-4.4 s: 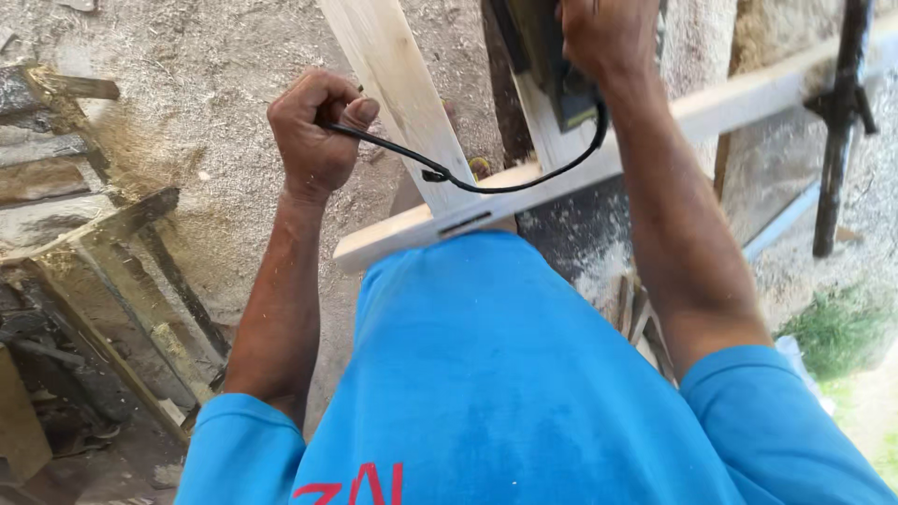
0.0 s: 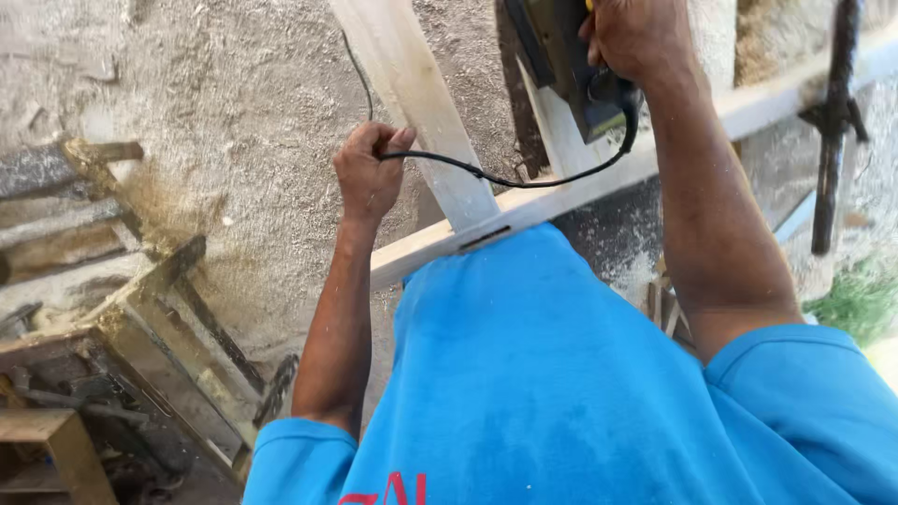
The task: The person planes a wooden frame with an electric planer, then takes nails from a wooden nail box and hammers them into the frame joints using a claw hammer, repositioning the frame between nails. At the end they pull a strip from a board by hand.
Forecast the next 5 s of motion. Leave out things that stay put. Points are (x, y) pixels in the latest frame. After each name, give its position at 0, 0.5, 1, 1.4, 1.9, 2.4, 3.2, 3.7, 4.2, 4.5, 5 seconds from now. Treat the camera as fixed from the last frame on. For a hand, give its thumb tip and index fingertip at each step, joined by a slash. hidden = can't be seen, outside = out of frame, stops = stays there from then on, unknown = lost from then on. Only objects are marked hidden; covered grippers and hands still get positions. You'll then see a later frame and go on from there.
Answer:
electric planer with black cord: (572, 59) (631, 266) (567, 283) (398, 274) (260, 216) outside hidden hidden hidden hidden outside
left hand: (410, 126)/(398, 143) (474, 239)/(452, 240) (371, 276)/(354, 275) (180, 310)/(172, 311) (32, 225)/(27, 225) outside unknown
right hand: outside/(591, 7) (658, 244)/(650, 262) (572, 278)/(578, 291) (366, 270)/(386, 275) (193, 194)/(236, 211) outside unknown

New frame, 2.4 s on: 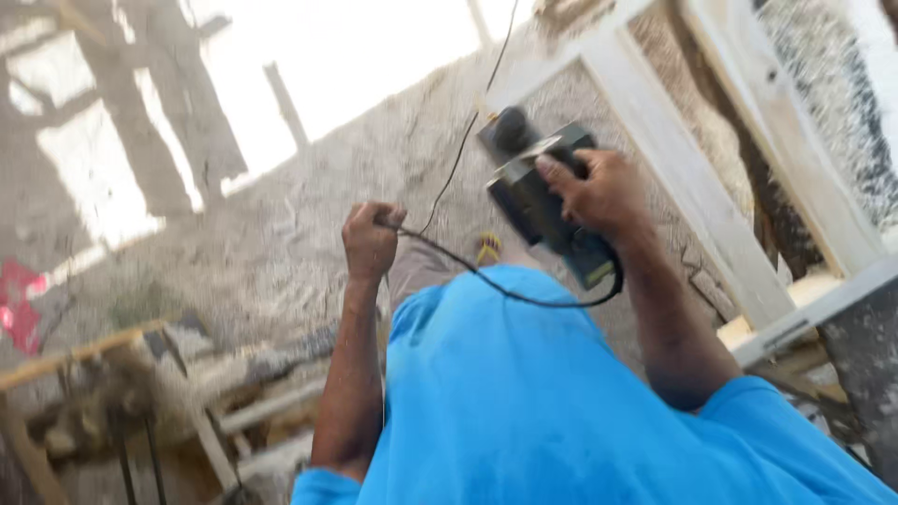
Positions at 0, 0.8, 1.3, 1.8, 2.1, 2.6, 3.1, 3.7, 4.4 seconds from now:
electric planer with black cord: (547, 194) outside outside outside outside outside stops
left hand: (403, 211)/(393, 213) outside outside outside outside outside (336, 139)/(355, 153) (356, 344)/(371, 348) (438, 489)/(447, 474)
right hand: (542, 164)/(557, 186) outside outside outside outside outside (321, 157)/(328, 168) (296, 345)/(304, 339) outside

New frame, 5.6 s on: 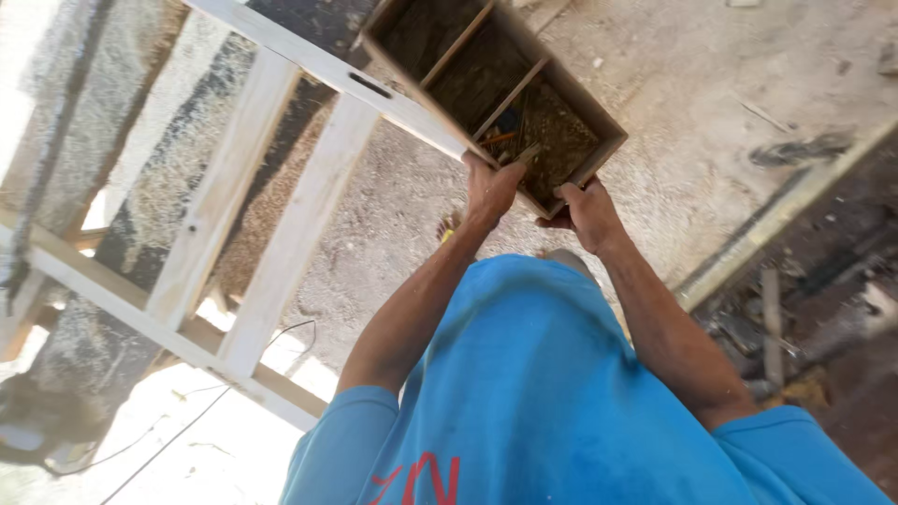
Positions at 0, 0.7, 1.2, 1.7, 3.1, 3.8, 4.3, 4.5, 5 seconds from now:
wooden three-compartment nail box: (494, 95) (684, 95) (772, 137) (546, 77) (207, 154) (188, 151) (178, 152) stops
claw hammer with black handle: hidden (857, 266) (870, 244) (707, 49) (303, 31) (240, 52) (228, 54) (240, 53) (270, 36)
left hand: (521, 162)/(483, 149) (647, 172)/(637, 146) (700, 194)/(697, 172) (560, 143)/(533, 143) (275, 147)/(285, 188) (247, 129)/(259, 125) (202, 152)/(204, 165) (204, 161)/(207, 160) (214, 114)/(223, 109)
right hand: (564, 183)/(560, 171) (794, 231)/(821, 253) (834, 248)/(865, 265) (690, 75)/(689, 88) (323, 60)/(336, 61) (266, 80)/(276, 78) (256, 81)/(264, 77) (267, 80)/(277, 78) (293, 63)/(303, 65)

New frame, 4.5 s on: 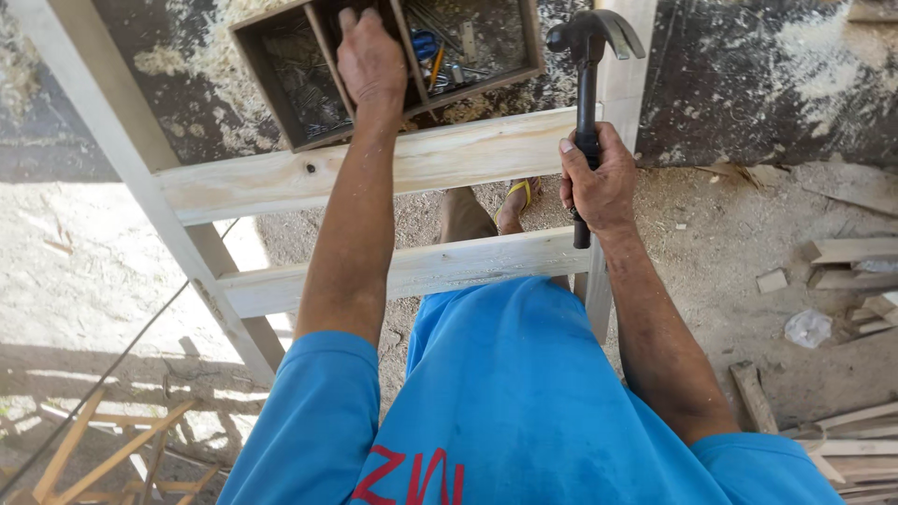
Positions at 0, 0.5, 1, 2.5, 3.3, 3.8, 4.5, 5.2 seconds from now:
claw hammer with black handle: (586, 107) (630, 148) (596, 232) (611, 215) (708, 180) (673, 165) (712, 163) (671, 119)
small steel nail: hidden hidden hidden (570, 79) (594, 82) (601, 86) hidden hidden
left hand: (371, 20)/(374, 19) (462, 45)/(475, 45) (553, 84)/(551, 81) (566, 81)/(568, 74) (592, 85)/(595, 76) (595, 87)/(596, 82) (621, 121)/(540, 72) (624, 118)/(551, 98)
right hand: (563, 142)/(571, 147) (604, 175)/(604, 177) (598, 262)/(602, 257) (623, 232)/(624, 208) (704, 212)/(683, 219) (668, 196)/(661, 196) (706, 175)/(680, 186) (649, 149)/(652, 142)

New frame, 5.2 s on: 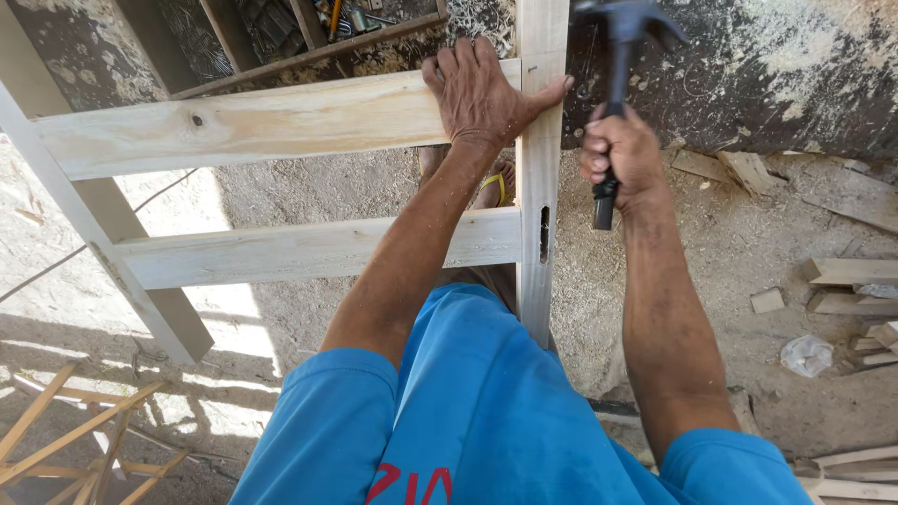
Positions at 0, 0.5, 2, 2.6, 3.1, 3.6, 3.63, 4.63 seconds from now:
claw hammer with black handle: (616, 91) (608, 95) (568, 116) (652, 117) (659, 144) (640, 144) (613, 129) (580, 105)
left hand: (568, 91)/(490, 66) (568, 93)/(492, 63) (571, 81)/(492, 37) (570, 85)/(483, 29) (570, 93)/(494, 48) (571, 84)/(496, 52) (568, 81)/(499, 54) (567, 107)/(538, 81)
right hand: (597, 129)/(601, 122) (586, 135)/(593, 128) (573, 146)/(565, 160) (640, 206)/(623, 194) (621, 210)/(612, 191) (602, 192)/(590, 180) (589, 179)/(584, 167) (573, 132)/(578, 159)

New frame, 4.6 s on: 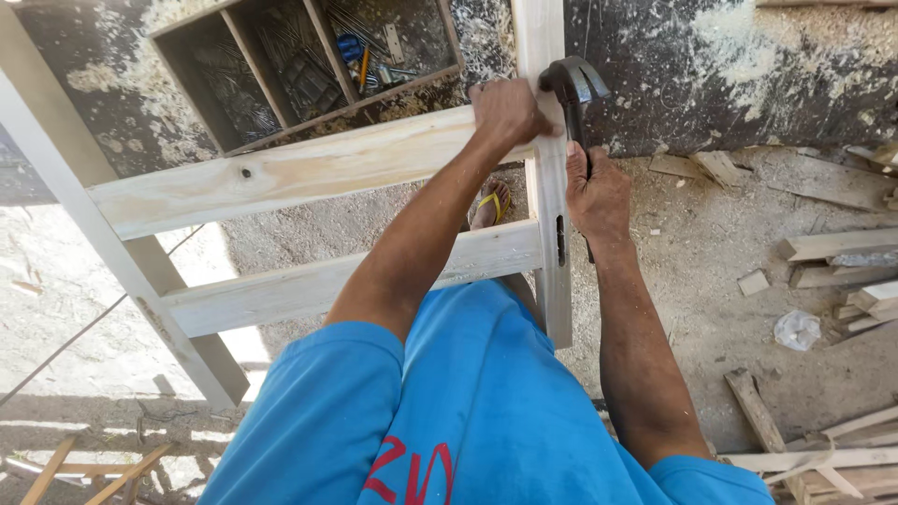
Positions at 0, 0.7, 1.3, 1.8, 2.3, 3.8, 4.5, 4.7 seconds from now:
claw hammer with black handle: (574, 126) (437, 170) (484, 155) (510, 174) (576, 189) (657, 232) (578, 174) (717, 302)
small steel nail: hidden hidden hidden hidden (525, 117) (539, 132) hidden hidden
left hand: (559, 129)/(530, 109) (291, 16)/(302, 31) (307, 19)/(307, 46) (381, 68)/(380, 51) (521, 121)/(525, 117) (532, 131)/(537, 133) (496, 103)/(497, 96) (500, 104)/(499, 96)
right hand: (571, 149)/(576, 172) (433, 191)/(446, 200) (477, 182)/(489, 199) (506, 200)/(513, 213) (570, 216)/(574, 229) (632, 273)/(626, 240) (587, 209)/(584, 207) (648, 282)/(638, 256)

